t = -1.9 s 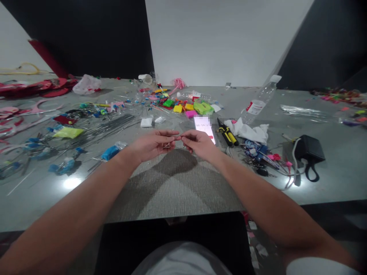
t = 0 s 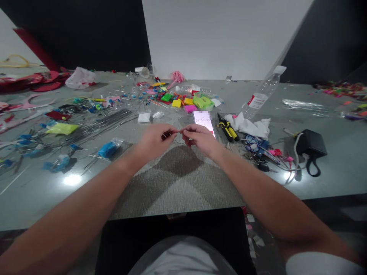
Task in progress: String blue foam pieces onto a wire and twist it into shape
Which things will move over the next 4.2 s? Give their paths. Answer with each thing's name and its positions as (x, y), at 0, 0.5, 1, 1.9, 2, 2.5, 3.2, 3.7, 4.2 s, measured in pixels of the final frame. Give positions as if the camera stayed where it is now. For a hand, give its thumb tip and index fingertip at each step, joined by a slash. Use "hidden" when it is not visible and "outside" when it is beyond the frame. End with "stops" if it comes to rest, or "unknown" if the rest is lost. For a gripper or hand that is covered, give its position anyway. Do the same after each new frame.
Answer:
thin silver wire: (179, 135) (180, 135) (180, 135) (179, 124) (179, 124) (181, 130) (178, 124) (178, 128) (177, 136)
left hand: (177, 135)/(178, 134) (177, 135)/(178, 134) (177, 135)/(178, 134) (160, 129)/(162, 129) (161, 129)/(163, 130) (175, 133)/(173, 135) (169, 130)/(165, 134) (174, 132)/(171, 135) (177, 138)/(175, 138)
right hand: (183, 132)/(182, 133) (184, 133)/(182, 133) (183, 132)/(185, 129) (198, 117)/(199, 120) (196, 117)/(197, 120) (186, 126)/(187, 125) (189, 121)/(191, 123) (184, 128)/(184, 128) (178, 135)/(177, 135)

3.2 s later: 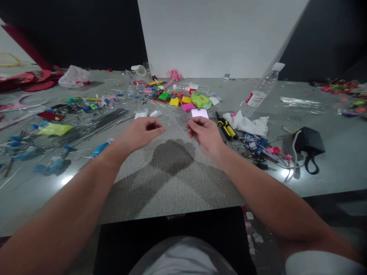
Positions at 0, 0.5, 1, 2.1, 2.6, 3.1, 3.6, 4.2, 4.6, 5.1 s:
thin silver wire: (175, 123) (175, 127) (174, 135) (175, 138) (176, 140) (175, 139) (175, 139) (177, 133) (176, 134) (176, 142)
left hand: (166, 130)/(162, 134) (171, 131)/(168, 134) (175, 138)/(173, 138) (175, 141)/(174, 143) (175, 143)/(174, 143) (175, 140)/(174, 144) (173, 137)/(171, 139) (171, 131)/(170, 132) (177, 135)/(173, 132) (171, 146)/(177, 133)
right hand: (187, 120)/(189, 122) (181, 127)/(182, 127) (176, 134)/(175, 134) (179, 130)/(177, 135) (179, 127)/(178, 135) (176, 135)/(178, 139) (176, 133)/(180, 139) (180, 127)/(178, 134) (180, 130)/(180, 132) (177, 143)/(180, 145)

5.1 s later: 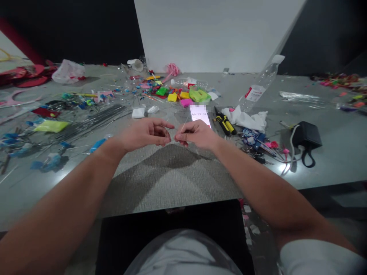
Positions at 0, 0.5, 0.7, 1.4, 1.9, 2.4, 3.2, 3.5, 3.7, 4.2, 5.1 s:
thin silver wire: (174, 137) (173, 136) (173, 134) (177, 132) (179, 124) (175, 129) (172, 129) (172, 130) (176, 132) (173, 135) (176, 135)
left hand: (170, 141)/(175, 128) (167, 144)/(170, 142) (169, 144)/(170, 144) (177, 141)/(173, 138) (171, 134)/(172, 133) (176, 132)/(174, 124) (176, 133)/(175, 131) (176, 133)/(173, 132) (177, 136)/(175, 134) (173, 131)/(175, 132) (176, 133)/(174, 135)
right hand: (175, 138)/(178, 140) (175, 136)/(177, 139) (177, 129)/(177, 129) (179, 124)/(183, 125) (179, 122)/(182, 123) (177, 126)/(177, 124) (177, 128)/(177, 129) (179, 128)/(179, 128) (181, 131)/(182, 130) (175, 132)/(178, 137) (177, 136)/(180, 138)

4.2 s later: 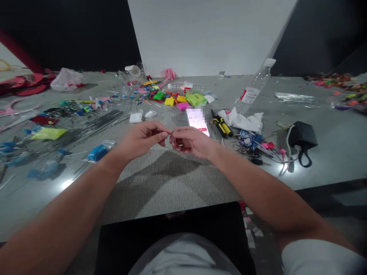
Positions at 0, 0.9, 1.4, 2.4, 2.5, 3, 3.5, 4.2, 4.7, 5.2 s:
right hand: (171, 137)/(174, 141) (174, 140)/(177, 142) (178, 141)/(181, 143) (177, 137)/(180, 140) (178, 138)/(181, 141) (176, 136)/(181, 141) (176, 134)/(173, 128) (172, 135)/(171, 133) (174, 131)/(170, 133) (170, 131)/(171, 133)

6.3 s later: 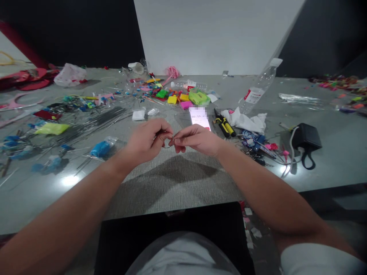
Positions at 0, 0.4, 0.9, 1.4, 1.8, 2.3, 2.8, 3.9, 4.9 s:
thin silver wire: (169, 142) (171, 132) (172, 136) (171, 134) (171, 136) (172, 135) (175, 136) (175, 145) (172, 138)
left hand: (168, 133)/(169, 137) (169, 127)/(167, 127) (173, 129)/(171, 130) (171, 128)/(175, 128) (171, 130)/(171, 129) (172, 129)/(171, 130) (174, 131)/(174, 131) (176, 135)/(176, 136) (171, 127)/(169, 128)
right hand: (174, 143)/(173, 145) (175, 131)/(177, 129) (179, 133)/(176, 133) (176, 131)/(174, 132) (176, 135)/(175, 135) (175, 135)/(177, 134) (179, 135)/(177, 135) (179, 139)/(181, 142) (176, 128)/(179, 131)

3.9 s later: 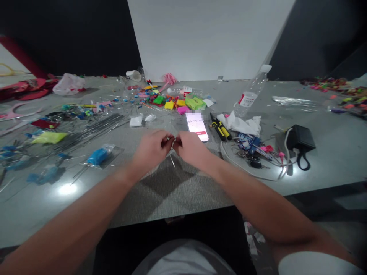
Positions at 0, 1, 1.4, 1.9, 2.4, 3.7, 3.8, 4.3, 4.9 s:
thin silver wire: (172, 150) (168, 143) (168, 143) (170, 143) (172, 144) (169, 139) (169, 140) (169, 136) (170, 139)
left hand: (172, 140)/(173, 141) (167, 133)/(166, 134) (169, 134)/(166, 137) (172, 137)/(167, 139) (171, 143)/(170, 143) (170, 133)/(166, 135) (170, 132)/(167, 135) (168, 131)/(166, 130) (170, 135)/(169, 140)
right hand: (176, 144)/(178, 147) (172, 133)/(175, 136) (172, 134)/(175, 137) (172, 135)/(175, 139) (174, 145)/(177, 147) (171, 138)/(172, 139) (172, 138)/(173, 138) (172, 135)/(175, 136) (170, 136)/(172, 141)

